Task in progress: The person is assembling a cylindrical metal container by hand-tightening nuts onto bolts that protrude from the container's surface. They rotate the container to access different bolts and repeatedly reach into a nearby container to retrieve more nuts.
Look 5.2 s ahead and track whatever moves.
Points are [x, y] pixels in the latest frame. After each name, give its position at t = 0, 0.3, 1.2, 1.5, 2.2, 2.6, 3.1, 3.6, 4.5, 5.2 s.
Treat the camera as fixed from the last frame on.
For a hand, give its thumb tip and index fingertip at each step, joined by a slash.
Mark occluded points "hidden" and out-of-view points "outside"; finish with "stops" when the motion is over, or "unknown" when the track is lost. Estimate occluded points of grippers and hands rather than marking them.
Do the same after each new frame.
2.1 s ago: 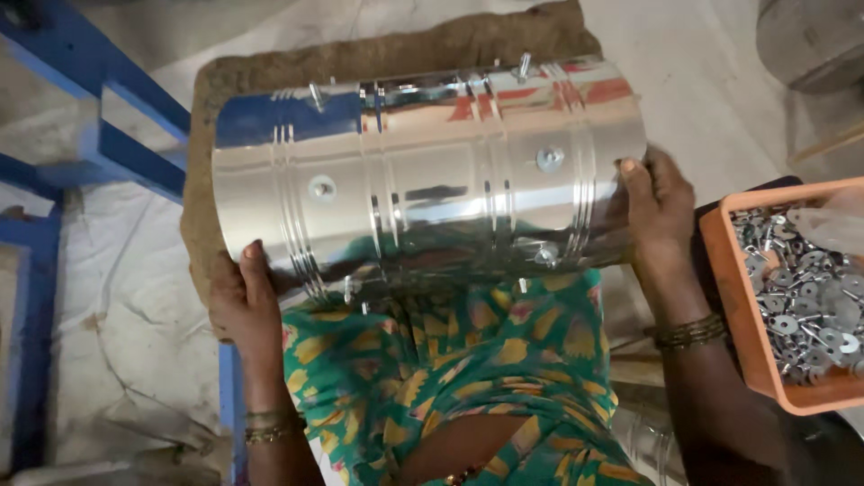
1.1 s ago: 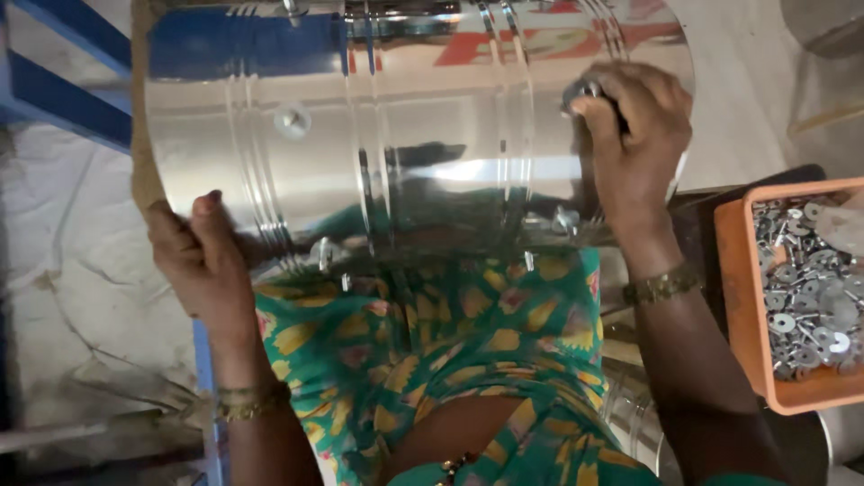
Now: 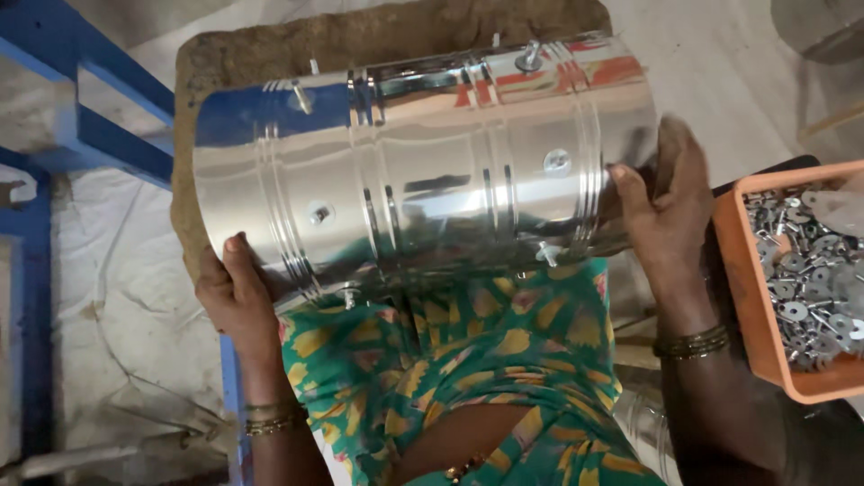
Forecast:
shiny steel drum with bolts: [425, 173] [418, 150] [405, 139] [426, 162] [425, 166] [412, 151] [404, 135] [425, 162] [425, 154] [407, 134]
left hand: [228, 239]/[248, 244] [226, 238]/[242, 238] [210, 237]/[232, 248] [265, 296]/[277, 308] [228, 240]/[239, 240] [224, 247]/[239, 245] [216, 241]/[235, 263] [239, 281]/[261, 295] [225, 241]/[243, 243] [219, 257]/[240, 277]
right hand: [622, 167]/[654, 131] [551, 166]/[547, 156] [543, 146]/[550, 138] [597, 219]/[661, 179] [619, 142]/[640, 97] [549, 162]/[543, 141] [544, 144]/[546, 136] [568, 186]/[603, 149] [604, 150]/[633, 97] [544, 142]/[553, 130]

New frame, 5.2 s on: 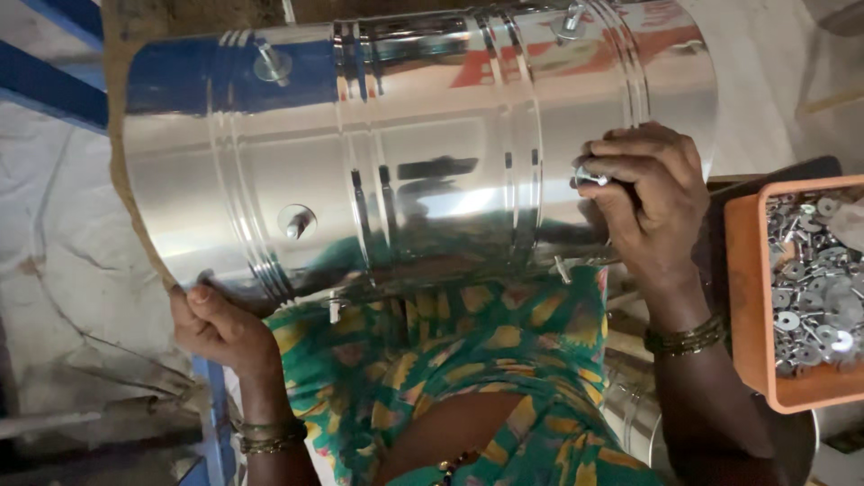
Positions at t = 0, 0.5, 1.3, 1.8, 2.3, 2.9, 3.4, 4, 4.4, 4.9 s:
shiny steel drum with bolts: [419, 155] [412, 153] [437, 190] [452, 192] [432, 155] [450, 168] [460, 184] [465, 187] [472, 194] [477, 188]
left hand: [192, 289]/[217, 301] [188, 289]/[217, 302] [251, 325]/[260, 313] [269, 241]/[186, 211] [320, 193]/[279, 148] [319, 183]/[279, 133] [326, 204]/[312, 195] [320, 208]/[320, 199] [300, 204]/[296, 198] [321, 185]/[299, 216]
right hand: [580, 180]/[592, 166] [580, 175]/[596, 172] [677, 246]/[641, 250] [620, 183]/[624, 154] [585, 184]/[590, 168] [597, 177]/[610, 154] [599, 200]/[612, 173] [597, 202]/[606, 174] stops

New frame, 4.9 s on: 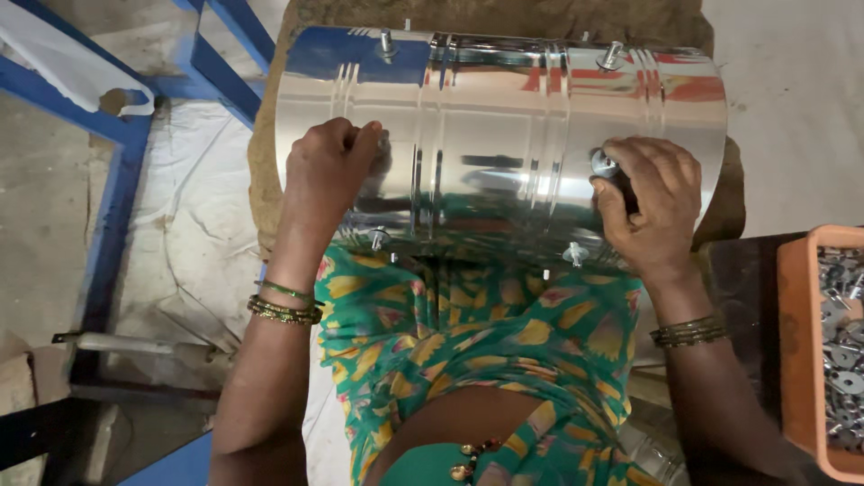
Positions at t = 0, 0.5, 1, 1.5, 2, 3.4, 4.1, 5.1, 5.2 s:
shiny steel drum with bolts: [499, 149] [502, 156] [504, 160] [504, 164] [514, 161] [491, 135] [478, 112] [479, 130] [479, 132]
left hand: [377, 126]/[356, 152] [373, 149]/[366, 151] [388, 148]/[376, 142] [372, 149]/[354, 166] [389, 140]/[364, 148] [415, 112]/[360, 63] [406, 66]/[359, 22] [385, 29]/outside [380, 41]/[380, 11]
right hand: [600, 180]/[611, 151] [602, 177]/[611, 149] [606, 180]/[614, 151] [605, 189]/[614, 167] [612, 189]/[618, 166] [661, 142]/[692, 92] [641, 76]/[637, 66] [613, 163]/[614, 153] [613, 176]/[614, 166]

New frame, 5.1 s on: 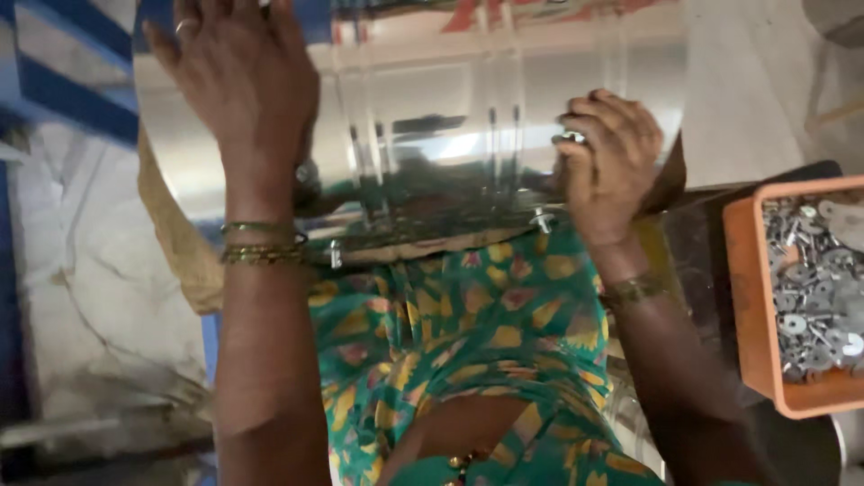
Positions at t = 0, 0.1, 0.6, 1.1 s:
shiny steel drum with bolts: [412, 115] [412, 117] [468, 107] [500, 137]
left hand: [270, 7]/outside [267, 23]/outside [337, 111]/[329, 116] [455, 141]/[444, 151]
right hand: [562, 128]/[562, 116] [564, 142]/[564, 130] [553, 198]/[575, 176] [642, 149]/[700, 107]

